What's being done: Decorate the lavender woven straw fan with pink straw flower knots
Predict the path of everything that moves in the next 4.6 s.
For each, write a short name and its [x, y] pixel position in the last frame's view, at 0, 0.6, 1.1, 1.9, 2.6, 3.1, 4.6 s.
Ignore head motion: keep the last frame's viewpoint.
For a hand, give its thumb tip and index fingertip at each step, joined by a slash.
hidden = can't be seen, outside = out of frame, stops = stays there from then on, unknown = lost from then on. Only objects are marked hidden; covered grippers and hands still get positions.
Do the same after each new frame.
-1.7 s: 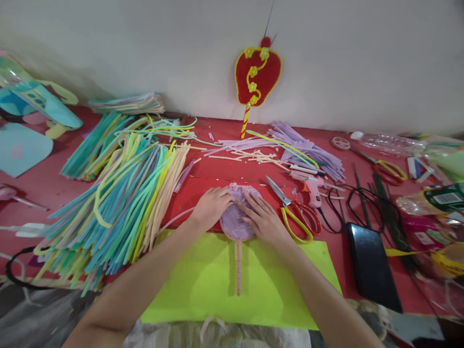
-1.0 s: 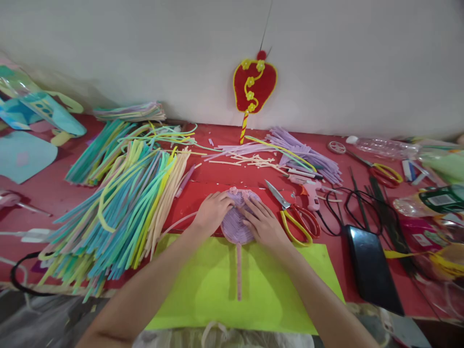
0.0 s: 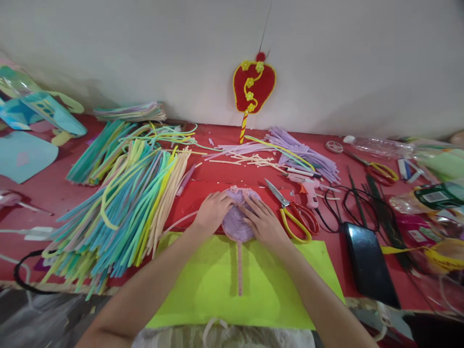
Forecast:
pink pipe cleaner: [185, 217] [185, 217] [185, 217] [185, 217] [185, 217] [185, 217] [236, 202]
left hand: [231, 205]/[233, 205] [232, 205]/[230, 206] [229, 202]/[229, 200] [232, 206]/[233, 205] [234, 206]/[235, 205] [235, 206]/[236, 206] [243, 207]/[244, 201]
right hand: [245, 219]/[238, 206] [246, 219]/[238, 206] [246, 219]/[238, 206] [247, 218]/[242, 202] [249, 217]/[243, 201] [252, 214]/[247, 198] [255, 198]/[251, 197]

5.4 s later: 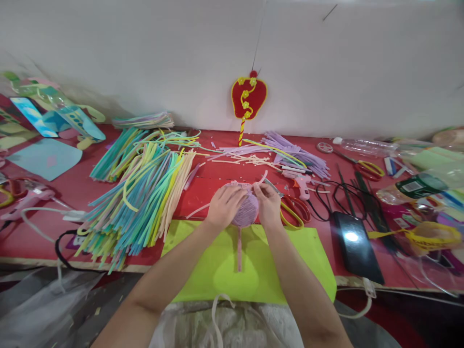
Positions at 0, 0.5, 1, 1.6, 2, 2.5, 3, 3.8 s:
pink pipe cleaner: [243, 190] [226, 187] [224, 187] [243, 178] [260, 193] [246, 181] [250, 197] [236, 204]
left hand: [245, 198]/[247, 194] [237, 186]/[238, 192] [239, 188]/[236, 196] [235, 194]/[243, 185] [235, 197]/[248, 189] [237, 192]/[242, 187] [238, 194]/[244, 192] [241, 192]/[237, 186]
right hand: [255, 186]/[254, 188] [248, 190]/[248, 191] [243, 194]/[241, 196] [242, 192]/[243, 194] [243, 193]/[244, 196] [242, 193]/[243, 196] [243, 193]/[244, 195] [249, 190]/[246, 191]

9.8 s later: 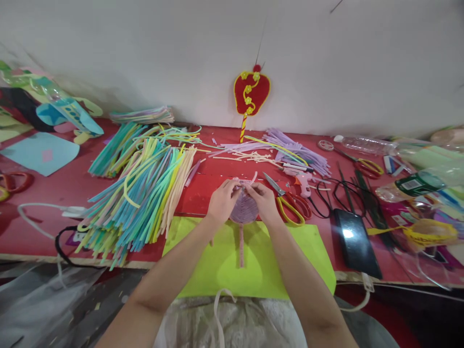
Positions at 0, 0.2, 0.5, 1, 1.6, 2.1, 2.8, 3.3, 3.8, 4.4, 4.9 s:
pink pipe cleaner: [239, 188] [238, 188] [239, 187] [240, 188] [233, 184] [228, 183] [227, 183] [227, 182] [227, 185] [227, 184] [235, 177]
right hand: [247, 187]/[246, 189] [247, 187]/[246, 189] [246, 188]/[245, 190] [247, 188]/[246, 190] [257, 181]/[257, 184] [247, 187]/[247, 189] stops

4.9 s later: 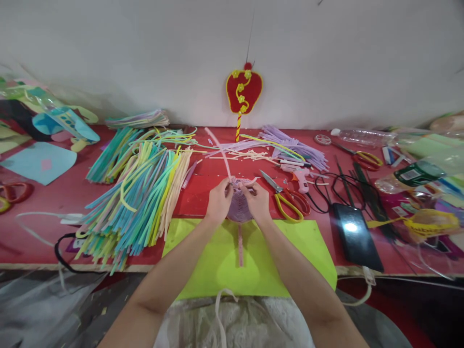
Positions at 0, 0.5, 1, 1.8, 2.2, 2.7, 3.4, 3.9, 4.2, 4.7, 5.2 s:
pink pipe cleaner: [230, 177] [258, 185] [221, 183] [220, 207] [233, 188] stops
left hand: [233, 187]/[237, 180] [234, 190]/[245, 180] [230, 180]/[237, 186] [234, 182]/[231, 190] [240, 184]/[238, 187] stops

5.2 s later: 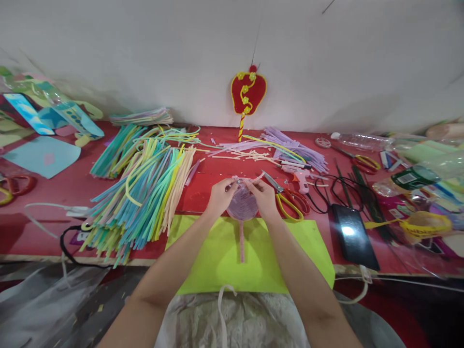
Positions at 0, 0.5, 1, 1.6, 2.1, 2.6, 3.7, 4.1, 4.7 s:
left hand: [238, 184]/[241, 184] [228, 175]/[229, 177] [242, 186]/[243, 188] [242, 187]/[243, 185] [241, 188]/[242, 186] [240, 183]/[239, 187] [240, 185]/[241, 187] [238, 182]/[240, 188] [239, 188]/[243, 186]
right hand: [247, 183]/[246, 187] [259, 178]/[258, 183] [247, 184]/[246, 187] [247, 184]/[246, 188] [245, 184]/[243, 185] [244, 185]/[243, 185] [245, 184]/[243, 183] stops

